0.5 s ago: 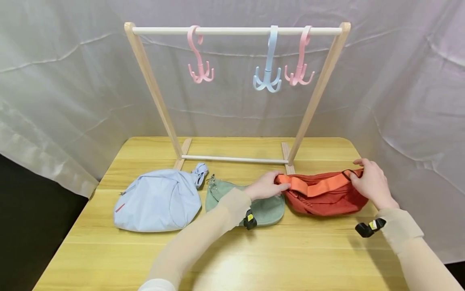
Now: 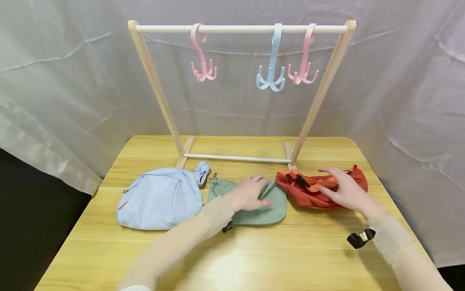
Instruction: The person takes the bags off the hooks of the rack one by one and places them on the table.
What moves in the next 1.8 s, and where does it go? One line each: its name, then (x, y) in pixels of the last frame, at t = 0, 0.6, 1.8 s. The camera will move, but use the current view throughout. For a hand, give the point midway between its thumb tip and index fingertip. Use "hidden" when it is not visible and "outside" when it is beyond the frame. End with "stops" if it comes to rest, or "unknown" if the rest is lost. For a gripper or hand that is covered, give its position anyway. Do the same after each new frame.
small green shoulder bag: (248, 204) (247, 203) (246, 192)
left hand: (273, 190) (259, 211) (252, 190)
right hand: (320, 179) (307, 193) (313, 189)

